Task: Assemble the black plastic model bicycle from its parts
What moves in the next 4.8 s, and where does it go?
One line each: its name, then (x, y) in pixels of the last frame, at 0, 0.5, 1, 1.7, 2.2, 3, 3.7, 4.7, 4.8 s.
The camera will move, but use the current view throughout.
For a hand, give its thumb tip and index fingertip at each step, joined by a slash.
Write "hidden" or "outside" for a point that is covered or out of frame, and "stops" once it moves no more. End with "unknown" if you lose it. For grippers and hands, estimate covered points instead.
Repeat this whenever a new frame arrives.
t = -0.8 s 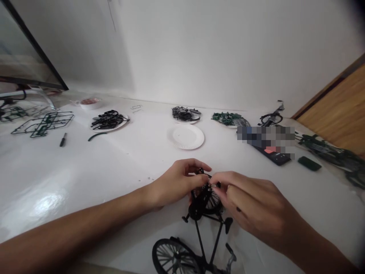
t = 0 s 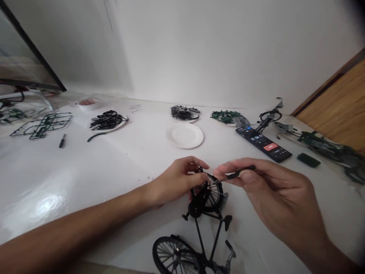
thin black-handled screwdriver: (234, 175) (228, 176) (224, 176) (223, 177) (222, 178) (222, 176) (223, 177) (216, 175) (215, 177)
right hand: (239, 168)/(228, 165) (231, 173)/(222, 172) (229, 177)/(221, 155) (230, 172)/(223, 153) (223, 171)/(219, 159) (229, 170)/(219, 162) (228, 172)/(219, 159) (223, 175)/(208, 166) (220, 177)/(209, 173)

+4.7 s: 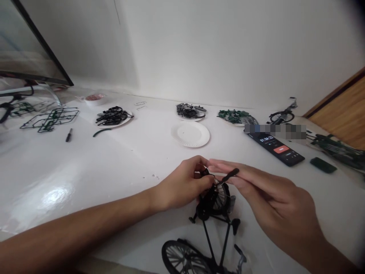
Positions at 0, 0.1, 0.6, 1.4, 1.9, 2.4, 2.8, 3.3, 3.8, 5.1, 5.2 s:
black model bicycle: (207, 231) (207, 231) (207, 232) (205, 231) (203, 232) (202, 230) (202, 225) (200, 225) (201, 226) (217, 162) (221, 161)
thin black-handled screwdriver: (227, 177) (226, 180) (231, 176) (234, 181) (235, 184) (235, 183) (235, 188) (231, 185) (233, 185) (219, 156) (219, 156)
left hand: (219, 177)/(216, 173) (221, 176)/(216, 174) (218, 179)/(216, 172) (217, 180)/(216, 173) (217, 180)/(215, 172) (218, 179)/(217, 172) (222, 180)/(217, 173) (220, 179)/(216, 172) (218, 182)/(218, 172) (195, 133)/(192, 138) (199, 137)/(193, 138)
right hand: (234, 178)/(219, 167) (231, 180)/(219, 175) (243, 170)/(231, 164) (234, 171)/(234, 170) (240, 176)/(230, 164) (239, 179)/(231, 164) (230, 180)/(224, 181) (236, 179)/(225, 180) (238, 180)/(232, 184) (240, 159)/(233, 145) (245, 154)/(239, 144)

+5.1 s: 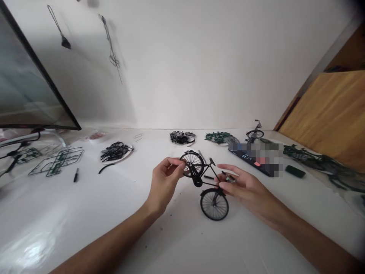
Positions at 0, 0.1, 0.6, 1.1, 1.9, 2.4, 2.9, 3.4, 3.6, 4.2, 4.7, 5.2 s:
black model bicycle: (205, 183) (209, 182) (210, 182) (205, 175) (205, 174) (208, 178) (213, 181) (215, 184) (216, 185) (217, 183) (214, 181) (213, 180)
left hand: (185, 163)/(183, 166) (188, 165)/(185, 166) (194, 173)/(191, 169) (191, 169)/(187, 165) (190, 174)/(182, 153) (204, 192)/(213, 184) (221, 212)/(217, 190) (217, 200)/(213, 182) (215, 196)/(210, 178) (219, 205)/(212, 179) (208, 199)/(224, 187) (212, 187)/(210, 183)
right hand: (221, 179)/(218, 166) (224, 174)/(221, 164) (223, 177)/(220, 164) (220, 182)/(216, 173) (224, 181)/(218, 181) (231, 177)/(219, 183) (218, 196)/(219, 186) (222, 196)/(224, 197) (221, 198)/(221, 200) (223, 201)/(221, 200) (222, 198)/(219, 195) (220, 192)/(226, 196)

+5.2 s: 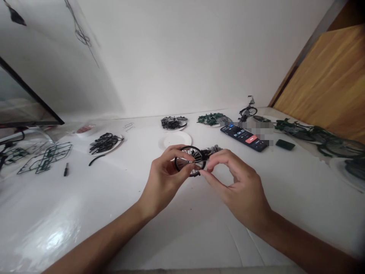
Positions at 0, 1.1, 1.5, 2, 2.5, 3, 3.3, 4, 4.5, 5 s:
black model bicycle: (197, 158) (200, 161) (200, 161) (199, 162) (200, 162) (199, 162) (199, 162) (199, 159) (208, 153) (211, 147)
left hand: (196, 165)/(195, 162) (188, 169)/(197, 170) (192, 178)/(199, 177) (191, 178)/(201, 178) (191, 180)/(200, 179) (191, 178)/(199, 179) (190, 177)/(199, 178) (184, 163)/(184, 153) (195, 176)/(196, 168) (184, 167)/(188, 160)
right hand: (205, 169)/(210, 172) (205, 171)/(196, 163) (205, 175)/(197, 161) (208, 173)/(199, 162) (208, 173)/(199, 163) (208, 172)/(199, 163) (208, 173)/(200, 163) (206, 171)/(203, 159) (209, 173)/(208, 171) (223, 149)/(242, 131)

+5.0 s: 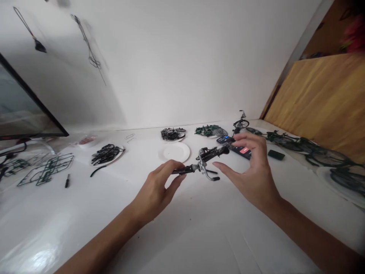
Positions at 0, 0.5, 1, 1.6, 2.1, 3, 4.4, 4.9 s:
black model bicycle: (206, 158) (199, 164) (200, 160) (177, 157) (173, 142) (175, 143) (138, 140) (141, 130)
white paper plate: (175, 152) (175, 152) (175, 152) (175, 152) (175, 152) (175, 152) (142, 150) (144, 139)
left hand: (183, 178)/(186, 170) (181, 173)/(184, 157) (166, 163)/(173, 160) (138, 147)/(140, 150) (127, 143)/(132, 145) (151, 155)/(150, 153) (144, 163)/(144, 157) (146, 150)/(146, 145)
right hand: (217, 161)/(231, 145) (209, 166)/(212, 163) (212, 161)/(215, 158) (193, 153)/(191, 148) (180, 141)/(180, 136) (201, 150)/(200, 136) (212, 153)/(212, 147) (199, 153)/(198, 148)

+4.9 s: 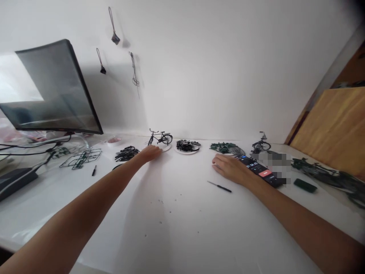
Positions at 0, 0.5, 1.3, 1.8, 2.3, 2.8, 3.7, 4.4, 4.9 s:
paper plate of black bicycle parts: (188, 146) (186, 146) (186, 170) (179, 195) stops
loose spoked model wheel: hidden hidden (202, 157) (203, 159) (195, 165) (182, 175) (191, 172) stops
right hand: (213, 168)/(212, 163) (189, 158)/(187, 153) (197, 183)/(202, 185) (208, 199)/(206, 191) (223, 185)/(227, 188) (187, 172)/(190, 178) (194, 170)/(193, 179) (193, 172)/(191, 179) (193, 174)/(192, 180)

